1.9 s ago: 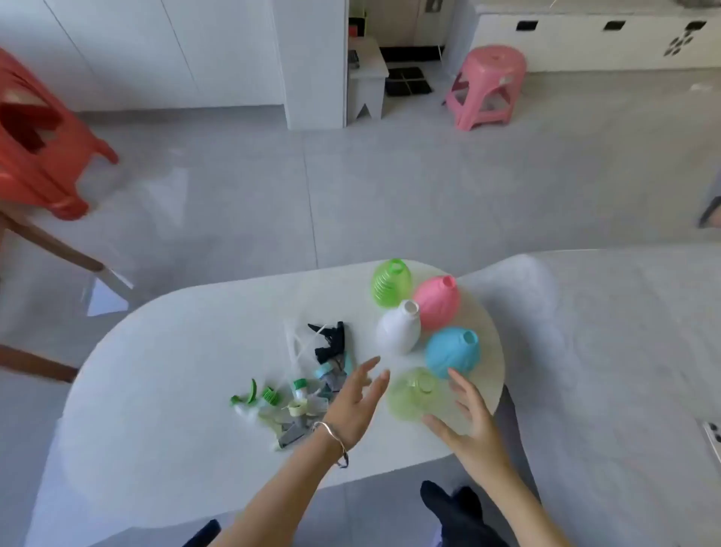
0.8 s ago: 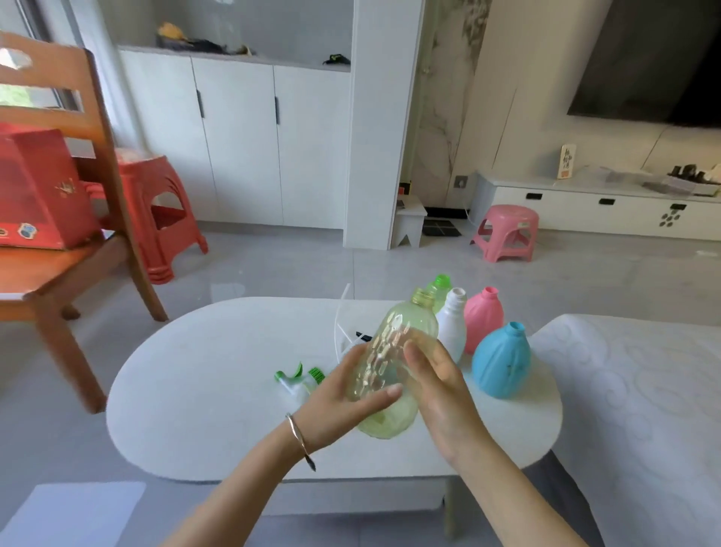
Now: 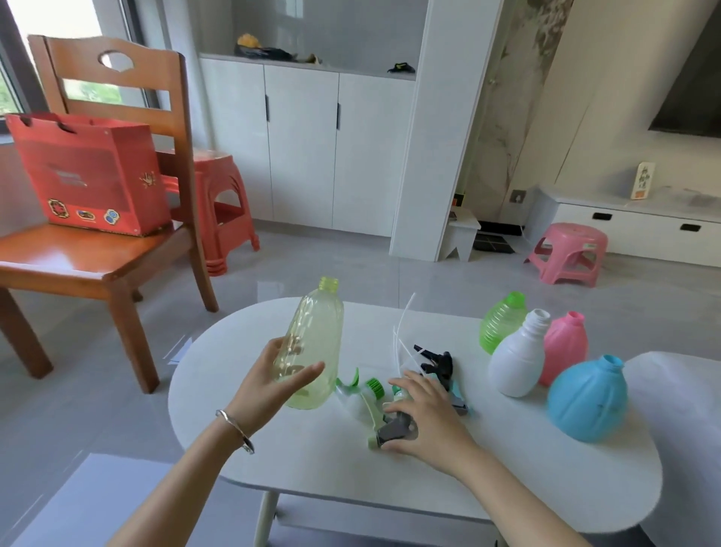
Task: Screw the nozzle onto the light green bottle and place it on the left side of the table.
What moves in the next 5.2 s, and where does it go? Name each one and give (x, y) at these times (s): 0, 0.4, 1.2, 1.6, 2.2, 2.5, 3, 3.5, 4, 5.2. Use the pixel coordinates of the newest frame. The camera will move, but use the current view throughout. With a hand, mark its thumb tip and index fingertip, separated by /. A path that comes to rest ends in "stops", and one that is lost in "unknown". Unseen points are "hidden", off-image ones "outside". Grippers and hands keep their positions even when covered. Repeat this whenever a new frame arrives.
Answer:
light green translucent bottle: (312, 345) (313, 337) (316, 348) (365, 375) (382, 364) (383, 366) (380, 366) (375, 372) (372, 359) (358, 353)
gray and light green spray nozzle: (393, 429) (424, 344) (506, 330) (463, 340) (480, 330) (480, 340) (478, 345) (474, 352) (470, 356) (454, 321)
left hand: (320, 368)/(305, 338) (322, 362)/(306, 328) (323, 375)/(300, 334) (357, 395)/(346, 343) (356, 345)/(356, 343) (361, 346)/(354, 334) (347, 338)/(352, 339) (342, 343)/(340, 348) (352, 348)/(340, 329) (327, 331)/(333, 340)
right hand: (376, 442)/(377, 405) (419, 339)/(413, 337) (505, 321)/(488, 319) (433, 360)/(432, 346) (451, 357)/(442, 340) (450, 356)/(440, 350) (445, 359)/(438, 355) (443, 363)/(432, 361) (436, 362)/(428, 360) (418, 342)/(422, 338)

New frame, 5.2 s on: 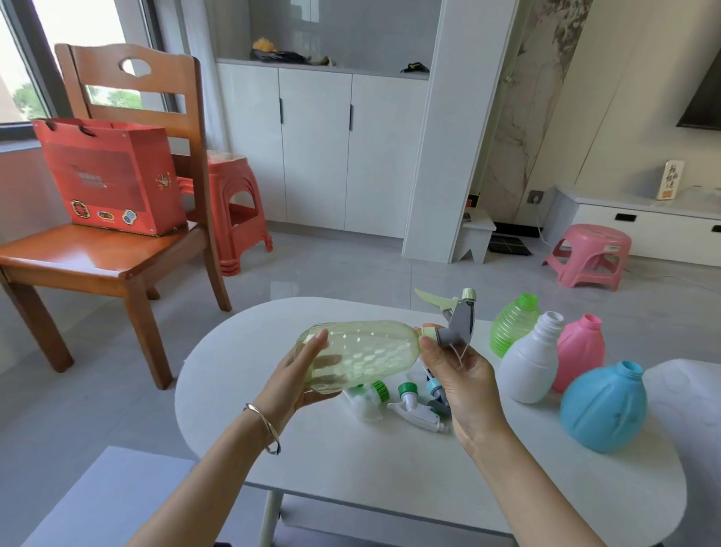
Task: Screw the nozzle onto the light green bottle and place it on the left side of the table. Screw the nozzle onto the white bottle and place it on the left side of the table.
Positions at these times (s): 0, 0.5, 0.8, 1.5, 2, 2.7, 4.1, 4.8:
light green translucent bottle: (360, 353) (299, 310) (254, 289) (248, 300) stops
gray and light green spray nozzle: (457, 321) (351, 241) (270, 218) (243, 239) stops
white bottle: (531, 361) (531, 361) (531, 361) (531, 361) (531, 361) (531, 361) (440, 325) (298, 328)
left hand: (328, 330)/(336, 339) (304, 339)/(279, 300) (263, 310)/(246, 285) (252, 320)/(242, 299) (245, 328)/(225, 298) (400, 351)/(381, 315) (456, 349)/(434, 302) (317, 345)/(295, 304)
right hand: (421, 343)/(425, 338) (325, 264)/(337, 265) (255, 272)/(263, 245) (238, 289)/(250, 268) (245, 294)/(263, 264) (468, 336)/(485, 301) (500, 351)/(512, 327) (350, 411)/(363, 371)

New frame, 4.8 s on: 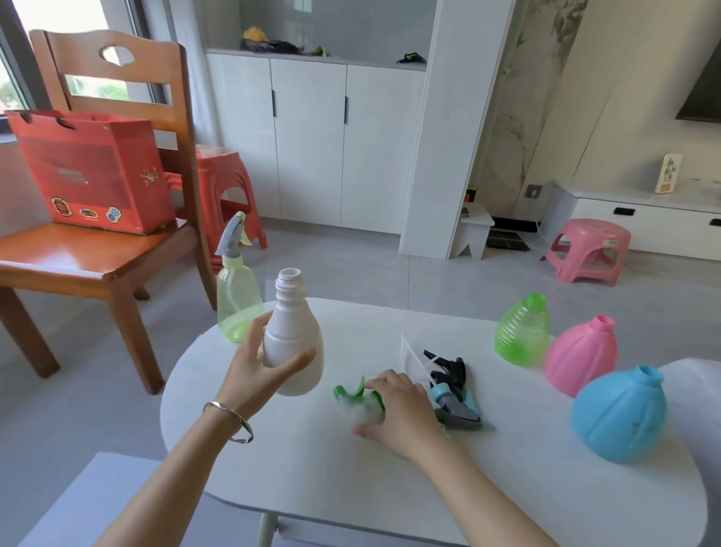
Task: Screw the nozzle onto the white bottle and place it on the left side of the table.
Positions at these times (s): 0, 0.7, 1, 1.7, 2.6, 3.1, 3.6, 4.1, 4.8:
white bottle: (292, 336) (303, 346) (305, 351) (352, 372) (349, 359) (354, 357) (357, 365) (362, 370) (355, 350)
clear and bright green spray nozzle: (360, 406) (470, 311) (497, 314) (444, 333) (456, 329) (456, 334) (456, 330) (459, 324) (440, 281)
left hand: (314, 355)/(288, 309) (325, 371)/(299, 327) (320, 379)/(294, 337) (353, 406)/(335, 348) (330, 347)/(330, 330) (334, 362)/(322, 326) (318, 338)/(340, 350) (340, 348)/(350, 359) (328, 343)/(343, 342)
right hand: (349, 422)/(363, 378) (476, 306)/(462, 299) (498, 308)/(481, 301) (420, 348)/(421, 332) (435, 346)/(430, 331) (435, 349)/(429, 337) (435, 343)/(431, 330) (434, 332)/(418, 327) (380, 352)/(376, 334)

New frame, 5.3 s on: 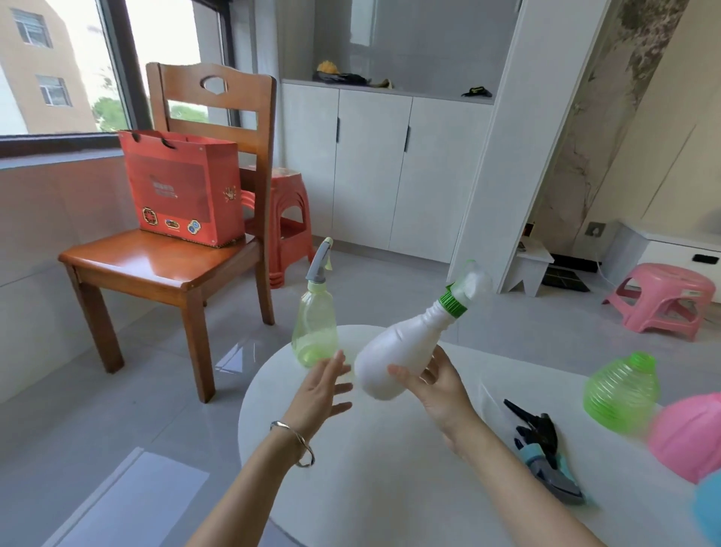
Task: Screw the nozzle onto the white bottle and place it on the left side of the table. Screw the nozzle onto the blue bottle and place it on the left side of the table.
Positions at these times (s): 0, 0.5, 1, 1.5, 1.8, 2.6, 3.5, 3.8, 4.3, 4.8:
white bottle: (398, 354) (368, 342) (360, 343) stops
clear and bright green spray nozzle: (464, 288) (385, 278) (371, 279) stops
blue bottle: (710, 508) (710, 508) (710, 508) (710, 508) (710, 508) (699, 495) (487, 387) (434, 385) (414, 376) (427, 386)
gray and blue spray nozzle: (552, 475) (552, 475) (552, 475) (552, 475) (552, 475) (552, 475) (552, 475) (552, 476) (614, 410) (641, 421)
left hand: (341, 351)/(349, 353) (331, 343)/(290, 313) (325, 351)/(292, 324) (337, 371)/(303, 341) (433, 396)/(406, 372) (655, 479)/(617, 439) (553, 436)/(497, 378) (487, 419)/(439, 377) (459, 401)/(432, 366) (469, 410)/(441, 374)
right hand: (387, 368)/(406, 337) (350, 354)/(378, 326) (343, 356)/(369, 327) (377, 363)/(408, 324) (508, 411)/(536, 361) outside (606, 453)/(597, 418) (548, 498)/(539, 452) (626, 398)/(605, 401) (643, 402)/(633, 410)

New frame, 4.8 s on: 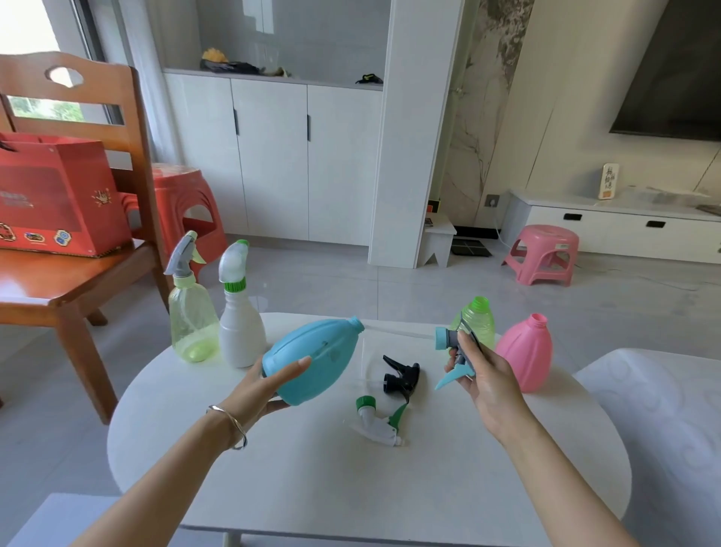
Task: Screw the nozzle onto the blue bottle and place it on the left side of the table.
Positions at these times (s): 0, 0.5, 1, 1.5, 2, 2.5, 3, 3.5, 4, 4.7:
blue bottle: (312, 359) (341, 375) (346, 378) (354, 359) (350, 364) (344, 379) (306, 343) (207, 334) (171, 378) (176, 377)
gray and blue spray nozzle: (460, 350) (423, 356) (425, 364) (434, 356) (432, 356) (424, 365) (380, 303) (262, 263) (174, 310) (171, 308)
left hand: (305, 366)/(303, 343) (324, 355)/(339, 378) (319, 350)/(334, 351) (329, 361)/(332, 335) (340, 368)/(327, 337) (328, 352)/(335, 364) (283, 329)/(288, 324) (183, 356)/(173, 318) (164, 406)/(143, 352) (169, 400)/(141, 360)
right hand: (458, 334)/(453, 343) (412, 356)/(406, 351) (411, 359)/(404, 353) (420, 354)/(413, 349) (417, 357)/(410, 353) (409, 368)/(398, 359) (394, 333)/(411, 315) (184, 323)/(211, 294) (127, 385)/(150, 336) (142, 381)/(162, 340)

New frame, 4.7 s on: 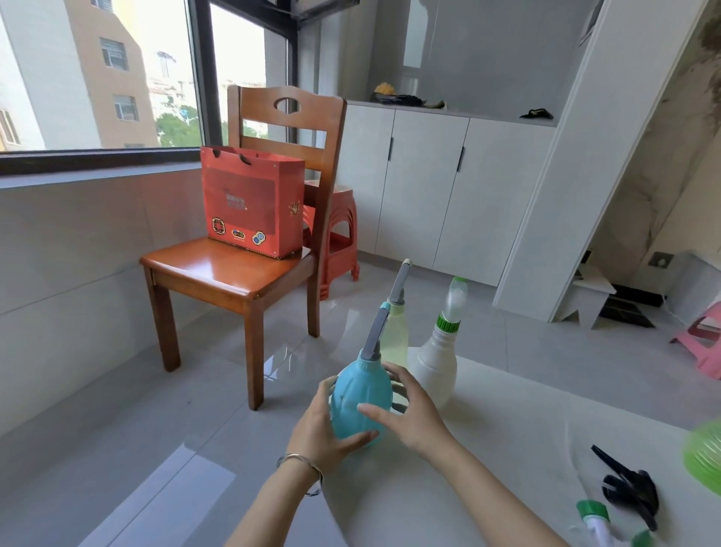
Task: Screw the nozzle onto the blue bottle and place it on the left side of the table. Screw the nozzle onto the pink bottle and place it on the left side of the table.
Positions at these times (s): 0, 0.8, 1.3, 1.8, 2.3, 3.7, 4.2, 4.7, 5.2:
blue bottle: (362, 400) (343, 396) stops
gray and blue spray nozzle: (376, 332) (355, 326) stops
pink bottle: outside outside outside outside outside (549, 423) (556, 426) (567, 431) (541, 423)
black spray nozzle: (631, 487) (631, 487) (631, 487) (631, 487) (631, 487) (659, 516) outside outside outside
left hand: (379, 433)/(348, 379) (571, 465)/(539, 391) outside/(654, 478) outside/(671, 476) outside/(674, 475) (554, 409)/(525, 403) (559, 411)/(531, 406) (570, 414)/(542, 411) (547, 405)/(517, 401)
right hand: (359, 407)/(374, 366) (634, 464)/(645, 433) outside outside outside (661, 521)/(646, 501) outside/(707, 545) outside outside

